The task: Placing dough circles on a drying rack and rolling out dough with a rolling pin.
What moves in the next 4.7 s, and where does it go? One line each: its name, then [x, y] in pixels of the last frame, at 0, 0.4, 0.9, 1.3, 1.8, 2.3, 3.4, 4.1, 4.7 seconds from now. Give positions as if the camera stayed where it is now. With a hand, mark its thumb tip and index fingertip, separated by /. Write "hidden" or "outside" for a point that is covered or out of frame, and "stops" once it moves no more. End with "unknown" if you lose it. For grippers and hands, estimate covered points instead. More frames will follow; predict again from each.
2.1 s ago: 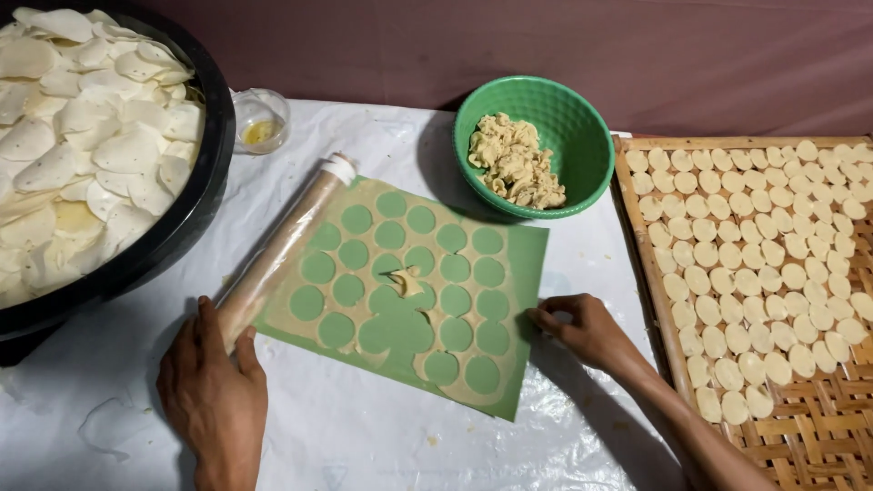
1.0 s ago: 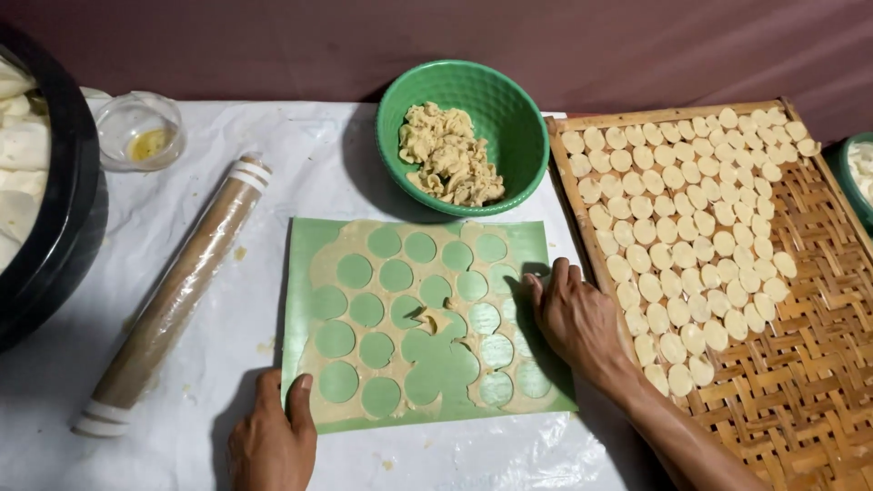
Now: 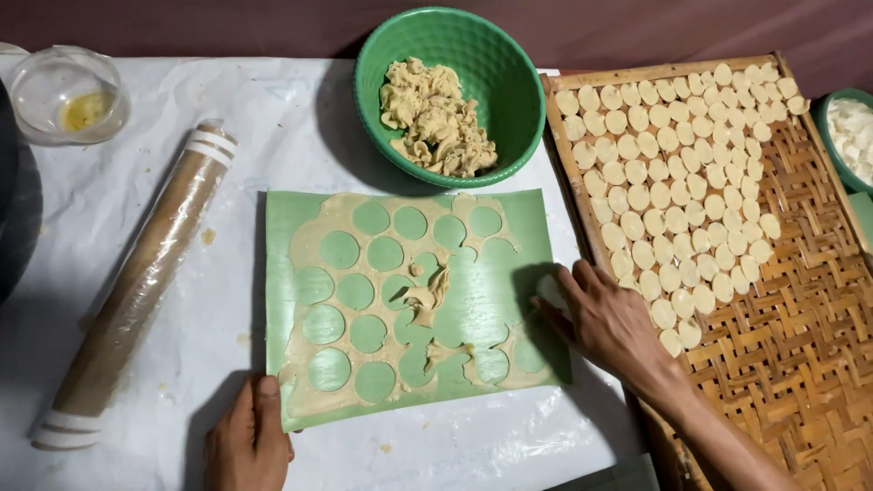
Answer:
green plastic mat: [413, 303] [411, 299] [417, 296] [425, 299] [440, 304] [441, 297] [419, 333] [423, 343] [421, 335]
sheet of dough: [413, 299] [404, 295] [397, 294] [392, 296] [397, 282] [398, 275] [391, 293] [391, 302] [383, 303]
small translucent round dough cutter: [550, 291] [478, 310] [479, 362] [486, 323] [338, 356] [347, 385] hidden [406, 240] [346, 230]
left hand: [267, 388]/[283, 389] [272, 383]/[291, 401] [269, 399]/[291, 407] [277, 403]/[295, 400] [291, 401]/[309, 396] [303, 401]/[315, 410] [274, 424]/[288, 432] [273, 420]/[285, 436] [272, 417]/[284, 435]
right hand: [553, 302]/[558, 270] [482, 324]/[496, 298] [474, 379]/[493, 348] [476, 338]/[491, 304] [321, 375]/[348, 333] [331, 409]/[363, 360] [487, 235]/[513, 236] [397, 255]/[418, 242] [338, 243]/[365, 227]

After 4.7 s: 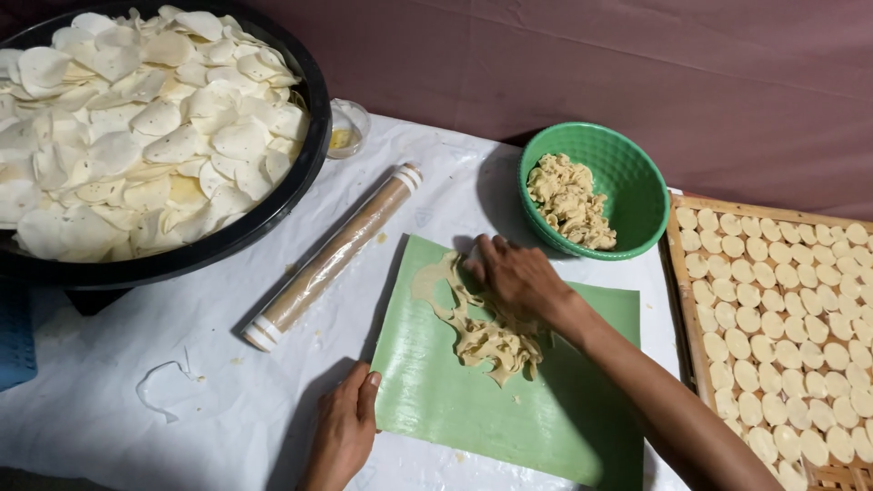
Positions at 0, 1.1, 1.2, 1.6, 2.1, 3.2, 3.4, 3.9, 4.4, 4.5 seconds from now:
plastic-wrapped rolling pin: [334, 256] [334, 256] [334, 256] [334, 256] [334, 256] [383, 239] [450, 264] [516, 292] [511, 322] [511, 319]
green plastic mat: [510, 357] [511, 365] [512, 364] [504, 364] [501, 373] stops
sheet of dough: [482, 325] [495, 329] [495, 329] [503, 336] [527, 348] [514, 329] [517, 335] [524, 320] stops
small translucent round dough cutter: [473, 255] [479, 236] [480, 233] [485, 222] stops
left hand: [372, 380]/[374, 401] [379, 382]/[372, 382] [379, 387]/[371, 372] [372, 385]/[368, 379] [368, 388]/[365, 388] [341, 325]/[322, 278] [380, 337]/[374, 281] [435, 338]/[461, 284] [463, 329]/[495, 298] [486, 318]/[488, 281]
right hand: [468, 260]/[488, 257] [473, 252]/[487, 230] [475, 238]/[477, 204] [445, 352]/[455, 287] [545, 386]/[541, 333] [523, 354]/[519, 322] [538, 387]/[518, 334] [542, 367]/[529, 339] [571, 308]/[576, 317] [572, 306]/[578, 312]

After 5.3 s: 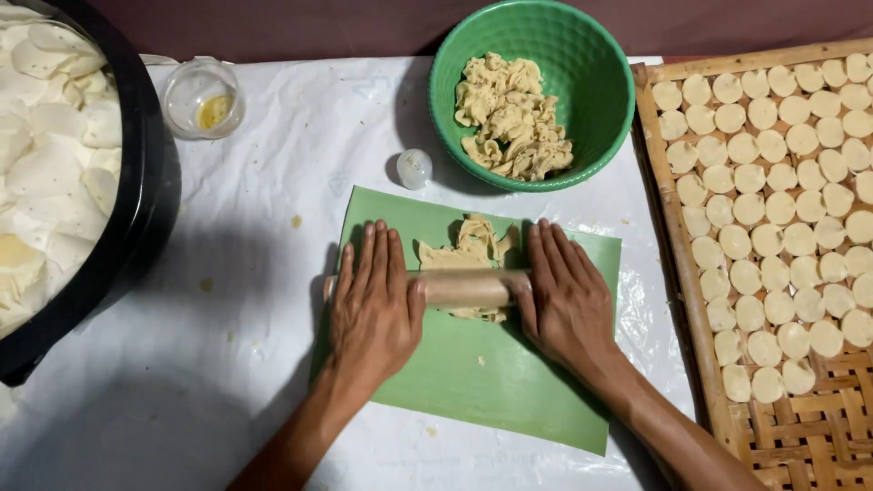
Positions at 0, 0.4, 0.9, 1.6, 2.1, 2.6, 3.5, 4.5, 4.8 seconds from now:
plastic-wrapped rolling pin: [461, 288] [460, 314] [461, 317] [471, 304] [468, 333] [479, 343] [484, 323] [482, 364] [492, 370]
left hand: [415, 274]/[392, 229] [422, 313]/[393, 267] [418, 287]/[369, 241] [437, 263]/[376, 214] [422, 298]/[379, 254] [438, 370]/[412, 328] [431, 317]/[403, 274] [464, 405]/[418, 350] [428, 412]/[416, 367]
right hand: [510, 277]/[528, 225] [509, 306]/[511, 271] [512, 282]/[534, 222] [501, 258]/[534, 210] [502, 312]/[535, 250] [546, 352]/[534, 309] [529, 306]/[550, 255] [520, 343]/[560, 270] [609, 267]/[632, 245]

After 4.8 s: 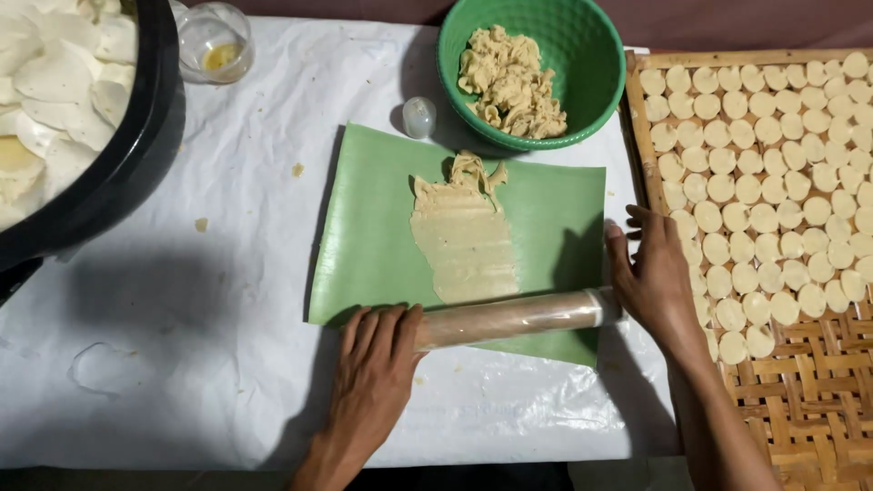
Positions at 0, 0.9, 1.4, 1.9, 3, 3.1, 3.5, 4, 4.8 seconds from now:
plastic-wrapped rolling pin: [488, 321] [421, 219] [437, 246] [442, 264] [487, 316] [484, 317] [467, 286] [388, 259] [400, 313]
green plastic mat: [461, 245] [461, 245] [461, 245] [461, 245] [461, 245] [461, 245] [461, 245] [380, 257] [354, 264]
left hand: [424, 352]/[418, 307] [382, 205]/[349, 194] [399, 257]/[370, 214] [407, 288]/[374, 249] [480, 407]/[444, 357] [480, 433]/[453, 382] [420, 327]/[398, 293] [331, 300]/[318, 264] [386, 365]/[342, 319]
right hand: [611, 229]/[633, 213] [469, 184]/[478, 179] [478, 249]/[483, 194] [493, 258]/[490, 230] [524, 338]/[529, 279] [536, 344]/[530, 288] [543, 271]/[542, 239] [516, 288]/[525, 282] [457, 296]/[439, 252]

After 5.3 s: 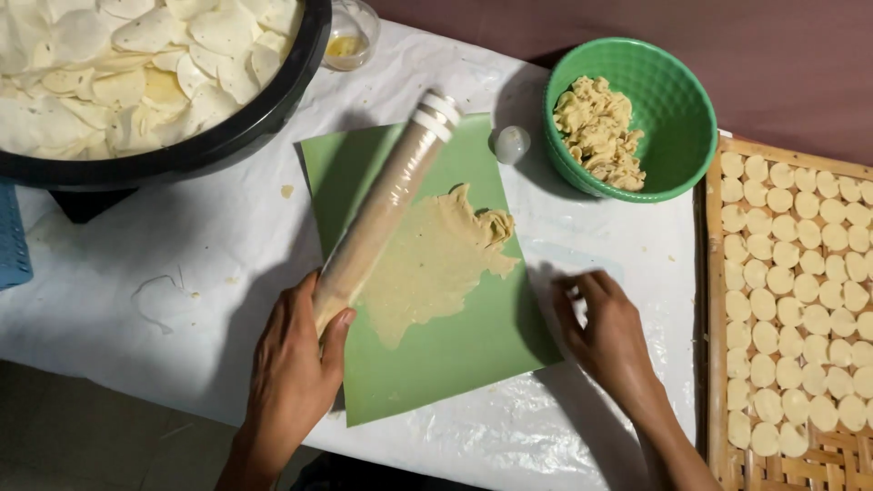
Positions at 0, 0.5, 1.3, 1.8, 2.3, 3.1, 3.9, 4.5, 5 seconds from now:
plastic-wrapped rolling pin: [379, 218] [391, 224] [466, 225] [464, 237] [479, 249] [485, 304] [480, 265] [486, 286] [485, 327]
sheet of dough: [436, 259] [427, 257] [426, 277] [481, 214] stops
left hand: [347, 319]/[319, 277] [364, 305]/[340, 279] [399, 260]/[397, 232] [456, 201]/[420, 174] [452, 230]/[424, 179] [457, 286]/[433, 238] [448, 227]/[424, 171] [463, 277]/[425, 225] [432, 351]/[434, 299]
right hand: [553, 299]/[555, 286] [478, 289]/[470, 250] [481, 292]/[478, 270] [503, 209]/[508, 160] [506, 239]/[524, 193] [526, 279]/[551, 229] [516, 224]/[548, 173] [520, 271]/[549, 216] [557, 355]/[577, 335]

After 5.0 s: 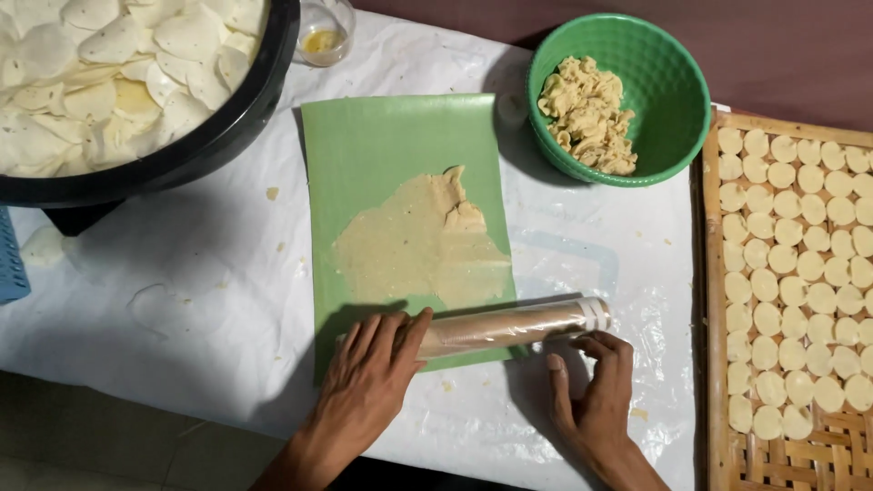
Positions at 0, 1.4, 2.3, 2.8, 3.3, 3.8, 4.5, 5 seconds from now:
plastic-wrapped rolling pin: [475, 331] [449, 273] [445, 313] [448, 308] [447, 277] [439, 293] [433, 261] [433, 284]
left hand: [421, 358]/[420, 304] [441, 287]/[404, 227] [383, 343]/[417, 291] [441, 301]/[416, 250] [438, 255]/[412, 200] [439, 288]/[409, 225] [417, 229]/[394, 180] [422, 305]/[396, 254]
right hand: [552, 356]/[572, 335] [476, 267]/[500, 203] [523, 403]/[535, 379] [499, 298]/[519, 252] [501, 249]/[523, 202] [491, 279]/[505, 247] [469, 237]/[478, 198] [473, 304]/[482, 249]

